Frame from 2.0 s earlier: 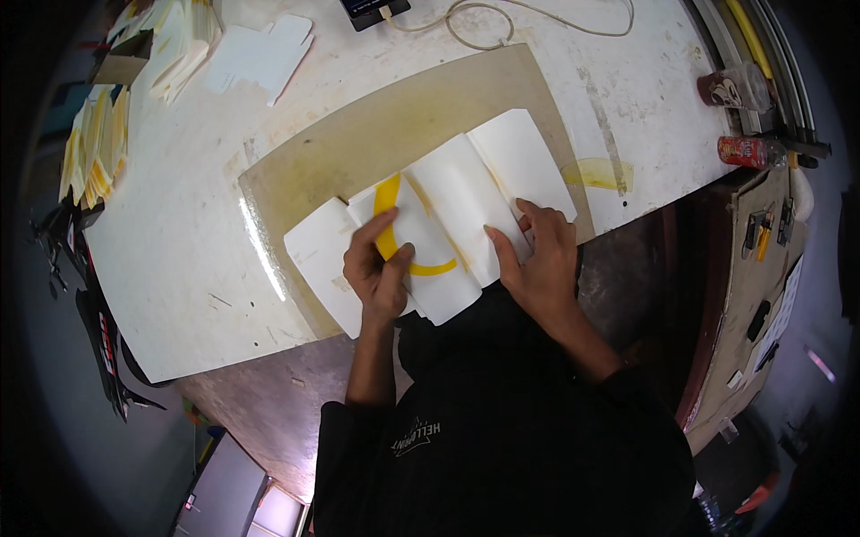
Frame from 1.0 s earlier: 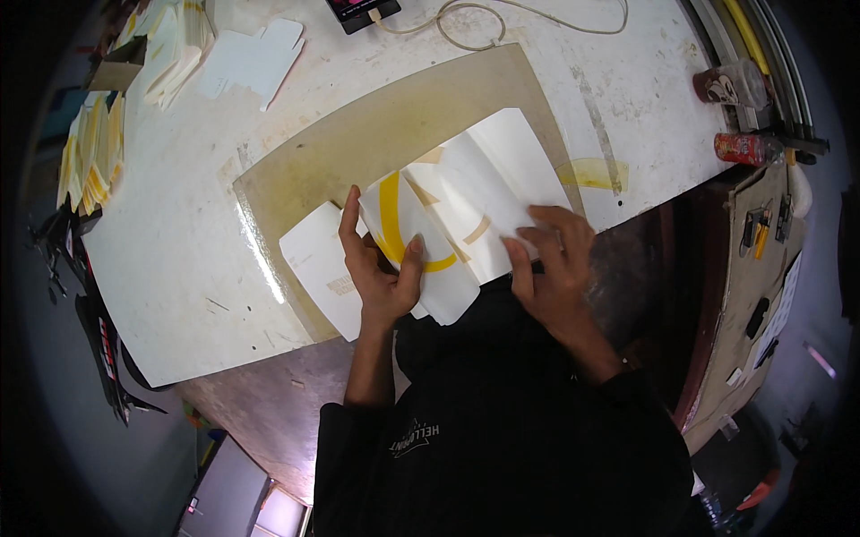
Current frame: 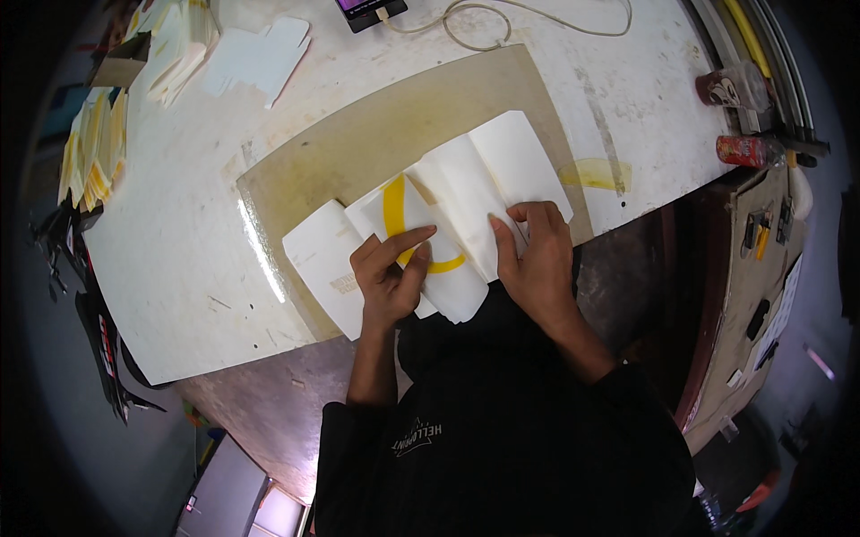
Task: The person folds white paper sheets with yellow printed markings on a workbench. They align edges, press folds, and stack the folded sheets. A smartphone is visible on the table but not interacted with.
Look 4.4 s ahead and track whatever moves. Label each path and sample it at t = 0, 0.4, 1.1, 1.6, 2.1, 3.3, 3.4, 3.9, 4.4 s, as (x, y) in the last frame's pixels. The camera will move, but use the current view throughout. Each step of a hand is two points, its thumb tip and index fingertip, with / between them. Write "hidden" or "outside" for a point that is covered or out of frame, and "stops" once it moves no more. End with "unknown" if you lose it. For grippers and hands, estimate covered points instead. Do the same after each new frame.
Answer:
left hand: (415, 251)/(424, 230) (422, 246)/(427, 229) (416, 245)/(418, 230) (419, 236)/(347, 190) (415, 240)/(347, 190) (413, 240)/(346, 194) (412, 242)/(357, 197) (428, 237)/(413, 232) (416, 234)/(364, 188)
right hand: (499, 222)/(515, 208) (498, 227)/(509, 221) (478, 264)/(481, 254) (444, 322)/(453, 298) (497, 260)/(510, 233) (511, 237)/(527, 234) (506, 239)/(524, 240) (468, 301)/(483, 290) (523, 242)/(548, 219)

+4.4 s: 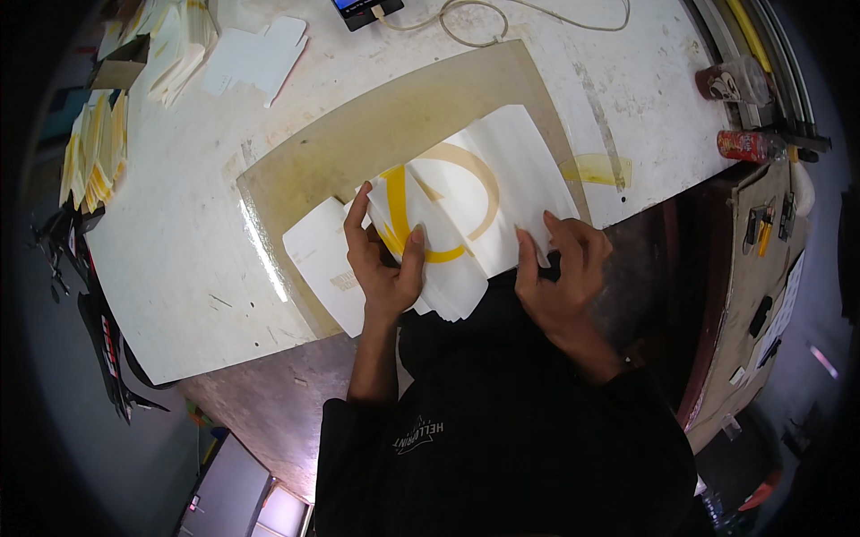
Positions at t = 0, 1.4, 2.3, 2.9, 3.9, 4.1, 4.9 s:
left hand: (416, 231)/(363, 185) (413, 235)/(353, 190) (413, 234)/(351, 189) (427, 234)/(422, 215) (436, 238)/(425, 222) (432, 232)/(418, 228) (398, 242)/(381, 206)
right hand: (523, 238)/(548, 214) (492, 263)/(504, 245) (506, 240)/(529, 227) (483, 261)/(501, 241) (470, 275)/(474, 266) (455, 298)/(460, 278) (551, 213)/(566, 206)

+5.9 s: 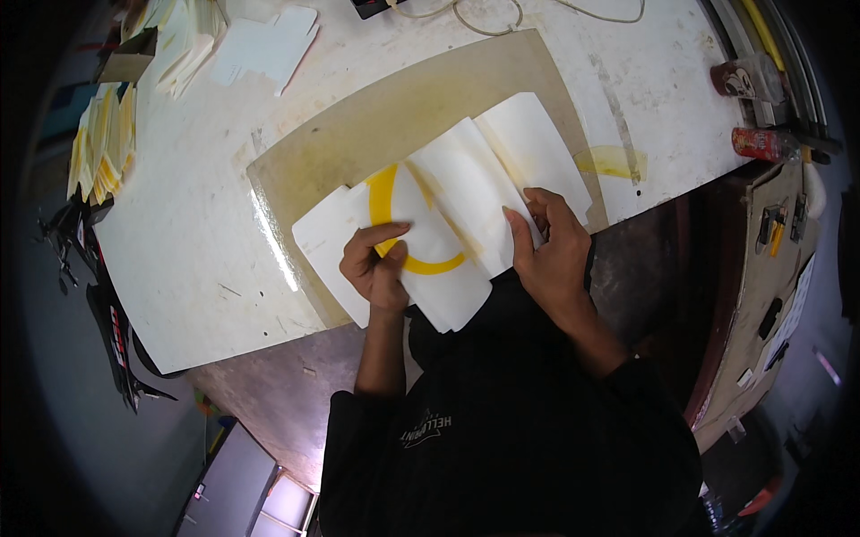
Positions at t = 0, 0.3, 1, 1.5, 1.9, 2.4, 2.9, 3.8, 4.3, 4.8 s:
left hand: (399, 244)/(396, 223) (417, 241)/(414, 221) (419, 228)/(352, 182) (417, 232)/(344, 189) (431, 232)/(423, 218) (418, 231)/(403, 220) (429, 226)/(428, 218) (425, 237)/(423, 217) (425, 225)/(362, 182) (425, 228)/(358, 181)
right hand: (513, 218)/(526, 200) (483, 260)/(488, 250) (516, 231)/(538, 209) (511, 220)/(527, 202) (474, 278)/(476, 267) (557, 210)/(574, 193) (555, 211)/(561, 189) (510, 236)/(525, 240) (564, 212)/(578, 200) (504, 250)/(532, 221)

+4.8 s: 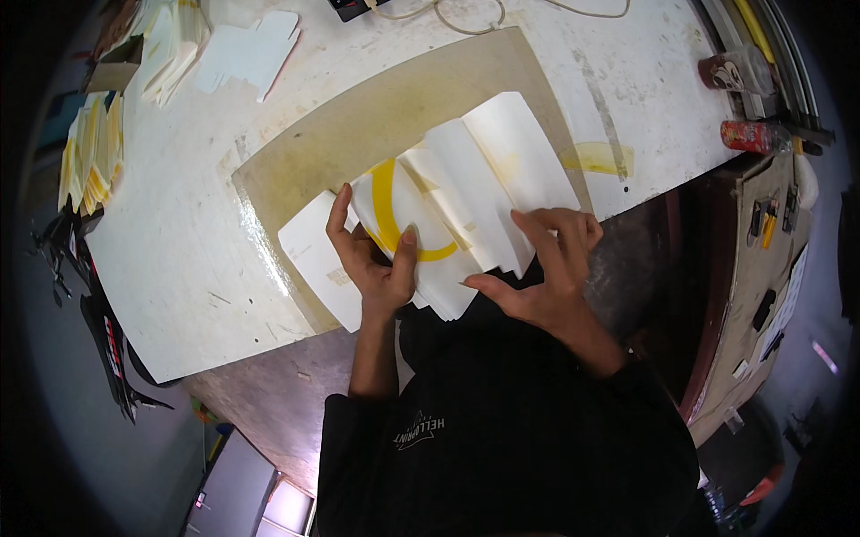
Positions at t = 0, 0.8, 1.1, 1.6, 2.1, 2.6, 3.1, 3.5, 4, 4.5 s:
left hand: (410, 230)/(341, 184) (409, 234)/(338, 187) (398, 234)/(334, 196) (426, 230)/(409, 217) (410, 231)/(338, 184) (407, 234)/(336, 188) (419, 235)/(407, 214) (416, 228)/(366, 188) stops
right hand: (490, 250)/(517, 220) (513, 238)/(524, 226) (508, 225)/(526, 224) (469, 282)/(486, 271) (533, 217)/(552, 189) (506, 232)/(522, 220) (474, 266)/(487, 257) (538, 207)/(567, 178) (548, 204)/(564, 183) (543, 216)/(547, 208)

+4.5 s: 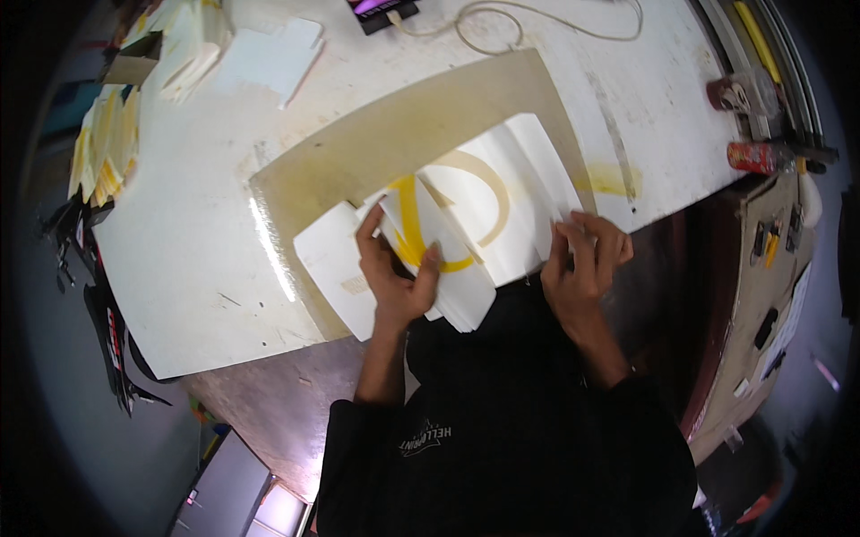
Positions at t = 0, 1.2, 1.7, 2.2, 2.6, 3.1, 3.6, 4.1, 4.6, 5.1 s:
left hand: (429, 246)/(378, 201) (438, 242)/(424, 225) (433, 242)/(374, 196) (432, 243)/(373, 196) (421, 252)/(362, 210) (439, 242)/(420, 224) (426, 246)/(358, 197) stops
right hand: (553, 235)/(557, 228) (509, 257)/(528, 233) (561, 215)/(577, 201) (526, 256)/(535, 246) (522, 236)/(535, 232) (494, 285)/(508, 279) (558, 226)/(568, 211) (511, 257)/(518, 240) (514, 252)/(534, 233) (537, 247)/(547, 233)

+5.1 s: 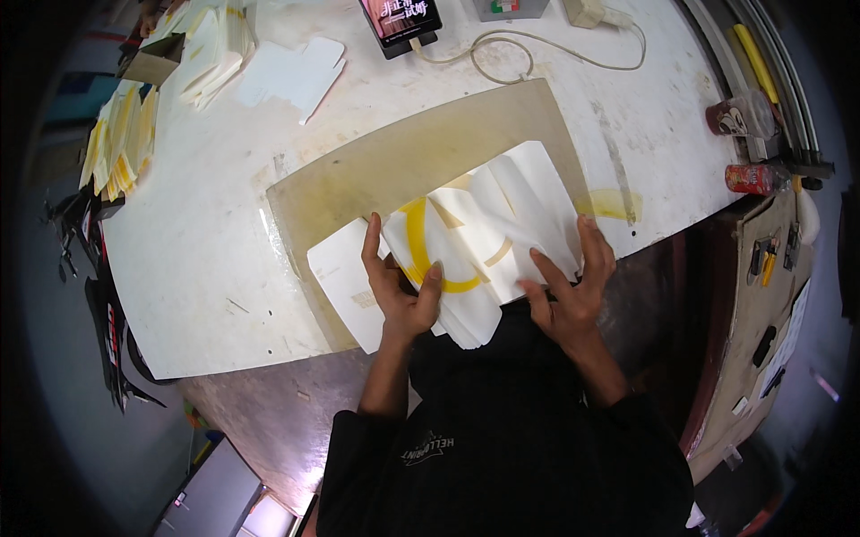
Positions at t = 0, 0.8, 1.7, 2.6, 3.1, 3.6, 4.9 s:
left hand: (434, 265)/(373, 217) (433, 265)/(369, 216) (430, 267)/(383, 225) (438, 267)/(375, 212) (436, 270)/(370, 220) (447, 266)/(391, 209) (436, 267)/(371, 214)
right hand: (541, 268)/(551, 254) (560, 265)/(564, 249) (525, 265)/(539, 259) (555, 258)/(572, 240) (523, 254)/(538, 248) (469, 312)/(481, 314) (572, 254)/(579, 247)

